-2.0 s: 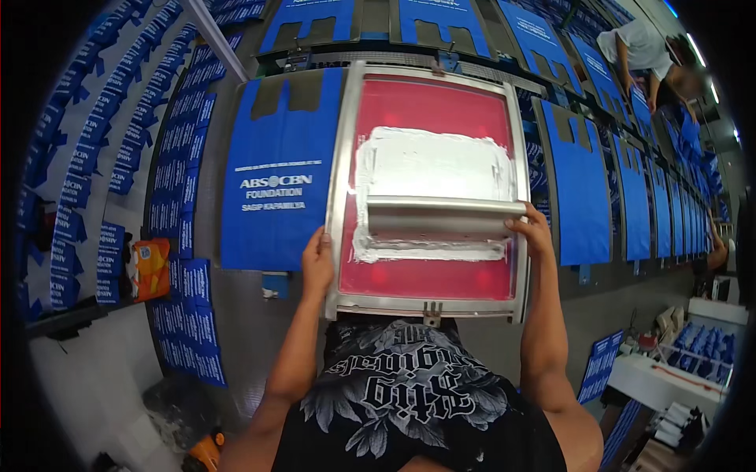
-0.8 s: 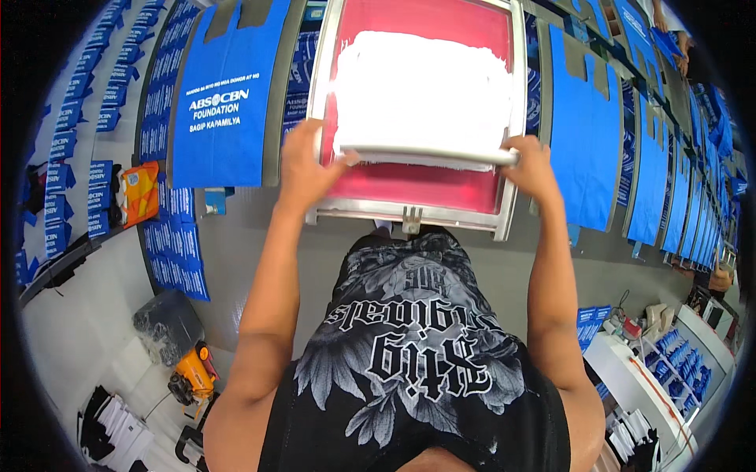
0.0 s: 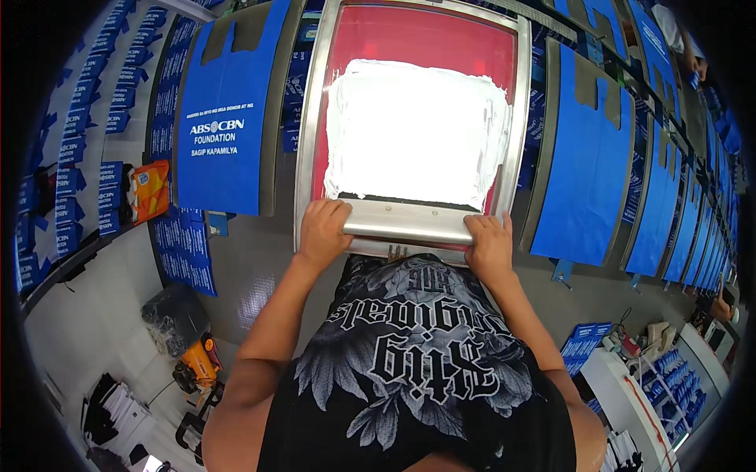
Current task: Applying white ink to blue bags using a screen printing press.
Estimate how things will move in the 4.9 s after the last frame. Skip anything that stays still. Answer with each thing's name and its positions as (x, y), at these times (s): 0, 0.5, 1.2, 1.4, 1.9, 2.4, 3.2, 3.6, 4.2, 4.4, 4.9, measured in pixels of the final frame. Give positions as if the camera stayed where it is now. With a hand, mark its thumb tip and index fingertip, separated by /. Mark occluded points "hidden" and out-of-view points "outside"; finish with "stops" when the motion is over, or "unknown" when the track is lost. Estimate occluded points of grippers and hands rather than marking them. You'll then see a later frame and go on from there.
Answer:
metal screen printing frame with red mesh: (417, 126) (417, 126) (417, 126) (417, 126) (417, 126) (417, 126) (421, 120) (421, 126) (518, 153) (556, 171) (553, 165)
metal-handled squeegee: (409, 219) (411, 199) (415, 187) (429, 87) (421, 117) (422, 57) (408, 215) (420, 166) (530, 189) (566, 203) (567, 182)
left hand: (343, 220)/(349, 202) (338, 200)/(350, 179) (347, 190)/(354, 178) (370, 90)/(364, 77) (361, 115)/(361, 101) (383, 246)/(370, 250) (407, 254)/(403, 273) (349, 204)/(336, 207) (418, 194)/(411, 182) (480, 201)/(468, 188) (486, 188)/(473, 178)
right hand: (479, 239)/(470, 218) (489, 216)/(474, 196) (484, 203)/(475, 191) (501, 112)/(490, 94) (493, 141)/(483, 120) (497, 83)/(488, 64) (450, 233)/(440, 216) (492, 191)/(493, 175) (587, 217)/(585, 203) (611, 229)/(611, 217) (612, 206)/(611, 195)

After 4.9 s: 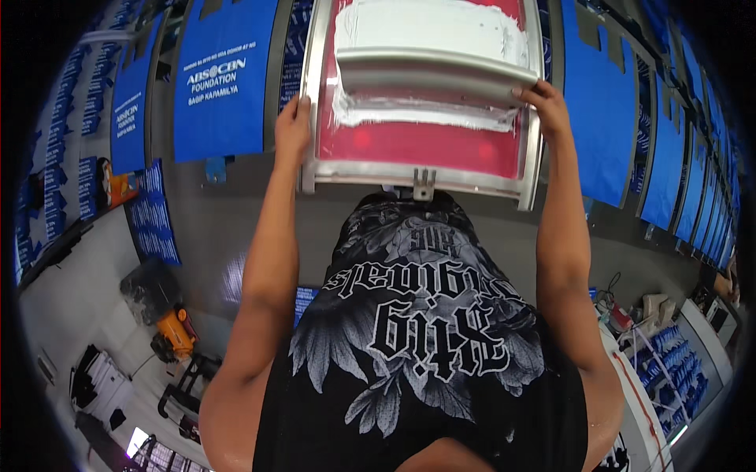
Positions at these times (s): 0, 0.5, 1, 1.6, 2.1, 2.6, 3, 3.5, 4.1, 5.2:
metal screen printing frame with red mesh: (428, 65) (426, 60) (427, 61) (427, 61) (427, 61) (427, 61) (427, 61) (415, 70) (427, 57) (527, 83)
metal-handled squeegee: (433, 73) (436, 84) (438, 77) (429, 124) (428, 139) (429, 132) (431, 11) outside (420, 138) (539, 117)
left hand: (307, 97)/(304, 94) (312, 103)/(305, 97) (371, 75)/(364, 62) (356, 136)/(363, 118) (355, 139)/(366, 125) (355, 137)/(364, 118) (373, 16)/(366, 3) (416, 203)/(411, 214) (429, 193)/(425, 216) (416, 113)/(404, 103)
right hand: (515, 91)/(515, 81) (509, 98)/(510, 90) (517, 101)/(505, 82) (503, 146)/(492, 126) (499, 157)/(487, 138) (508, 151)/(495, 131) (503, 30)/(487, 15) (494, 14)/outside (481, 159)/(466, 137) (601, 145)/(597, 134)

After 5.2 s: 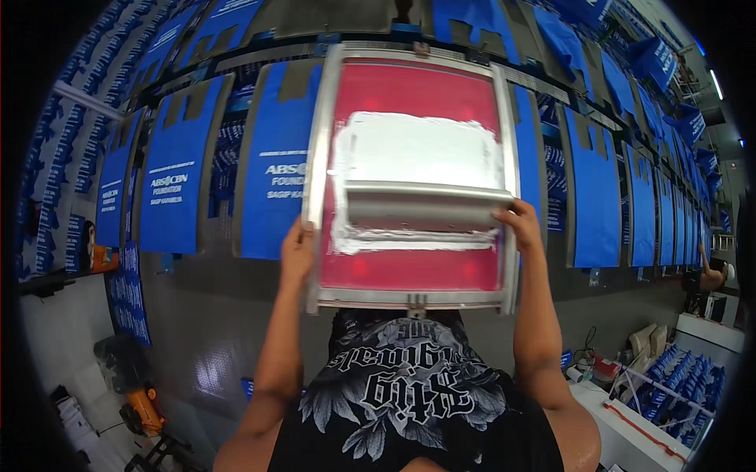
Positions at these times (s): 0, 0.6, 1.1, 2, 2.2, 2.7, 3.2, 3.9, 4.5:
metal screen printing frame with red mesh: (416, 175) (480, 185) (484, 189) (484, 182) stops
metal-handled squeegee: (428, 205) (488, 195) (490, 198) (486, 185) (498, 256) (490, 201) (490, 161) (482, 117) (484, 125)
left hand: (309, 223)/(305, 214) (392, 216)/(379, 210) (395, 211)/(385, 207) (441, 202)/(449, 178) (448, 270)/(454, 248) (445, 206)/(441, 195) (456, 165)/(442, 146) (470, 146)/(453, 126) (496, 301)/(492, 313)
right hand: (496, 214)/(494, 204) (544, 204)/(540, 194) (541, 209)/(539, 202) (527, 196)/(520, 188) (544, 260)/(537, 251) (540, 210)/(529, 199) (538, 173)/(527, 160) (536, 138)/(521, 124) (528, 136)/(511, 121)

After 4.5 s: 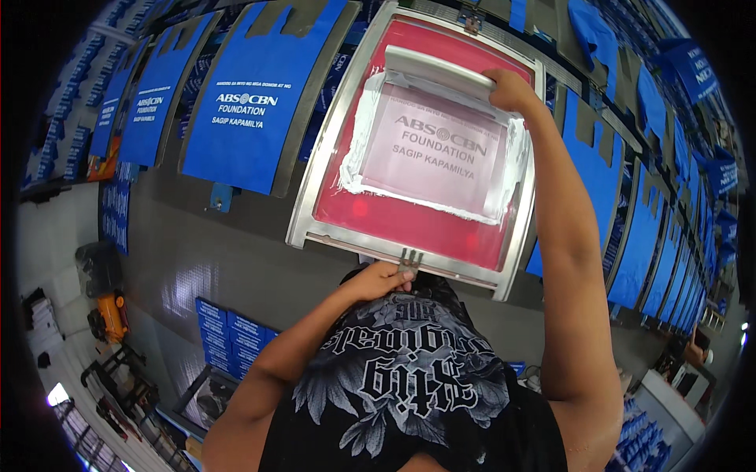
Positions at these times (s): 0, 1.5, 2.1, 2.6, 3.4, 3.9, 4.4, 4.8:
metal screen printing frame with red mesh: (433, 142) (526, 180) (556, 204) (558, 204) (564, 201) stops
metal-handled squeegee: (443, 77) (536, 214) (562, 218) (562, 215) (576, 183) (559, 234) (554, 256) (563, 230)
left hand: (411, 273)/(406, 287) (433, 203)/(423, 192) (492, 213)/(476, 203) (494, 204)/(477, 195) (544, 181)/(552, 166) (526, 226)/(533, 214) (519, 248)/(527, 236) (529, 224)/(530, 209)
right hand: (496, 97)/(480, 77) (582, 241)/(582, 227) (599, 245)/(599, 233) (598, 240)/(597, 227) (602, 207)/(600, 198) (589, 246)/(587, 234) (585, 267)/(581, 251) (596, 249)/(591, 233)

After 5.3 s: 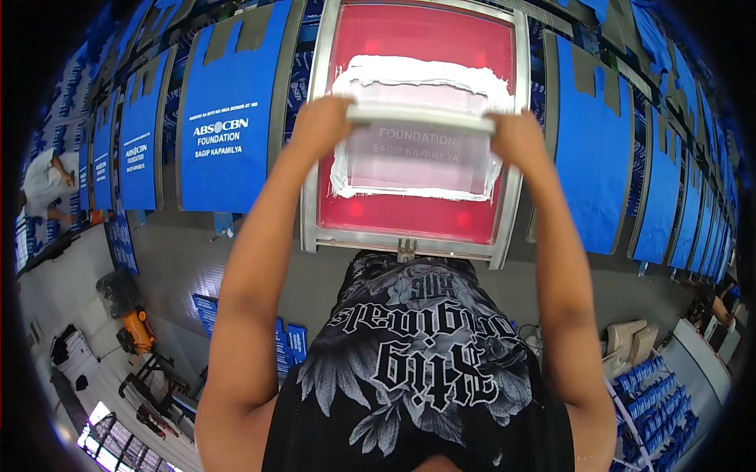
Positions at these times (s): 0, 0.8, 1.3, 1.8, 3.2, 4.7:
metal screen printing frame with red mesh: (419, 122) (419, 122) (424, 126) (420, 124) (436, 131) (441, 128)
metal-handled squeegee: (421, 118) (430, 49) (420, 65) (412, 194) (446, 155) (441, 191)
left hand: (355, 131)/(354, 115) (378, 169)/(363, 164) (419, 262)/(415, 279) (413, 250)/(403, 269) (330, 181)/(324, 169) (374, 197)/(379, 180)
right hand: (498, 147)/(485, 126) (504, 70)/(490, 53) (481, 84)/(462, 65) (477, 211)/(474, 184) (517, 168)/(518, 152) (509, 202)/(500, 184)

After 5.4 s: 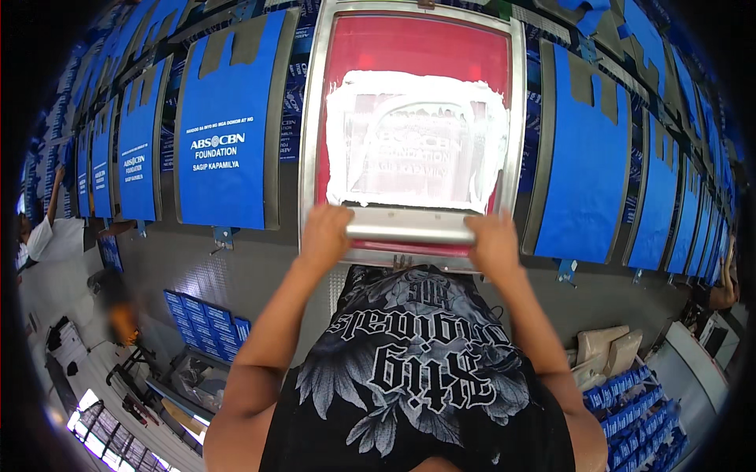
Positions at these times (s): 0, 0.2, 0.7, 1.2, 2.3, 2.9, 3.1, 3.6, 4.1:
metal screen printing frame with red mesh: (416, 133) (416, 133) (416, 133) (416, 133) (416, 139) (411, 144) (427, 152) (531, 170) (587, 186)
metal-handled squeegee: (410, 224) (417, 134) (413, 180) (413, 212) (414, 95) (410, 196) (423, 167) (530, 203) (583, 202)
left hand: (344, 219)/(353, 202) (357, 142)/(353, 127) (350, 178)/(355, 164) (346, 208)/(352, 195) (413, 277)/(412, 289) (402, 263)/(395, 275) (335, 207)/(330, 208) (409, 209)/(402, 201) (508, 213)/(493, 202)
right hand: (481, 231)/(470, 212) (487, 154)/(476, 137) (485, 192)/(473, 172) (481, 221)/(469, 203) (476, 113)/(456, 90) (483, 214)/(482, 194) (491, 191)/(492, 179) (586, 226)/(585, 213) (622, 219)/(621, 209)

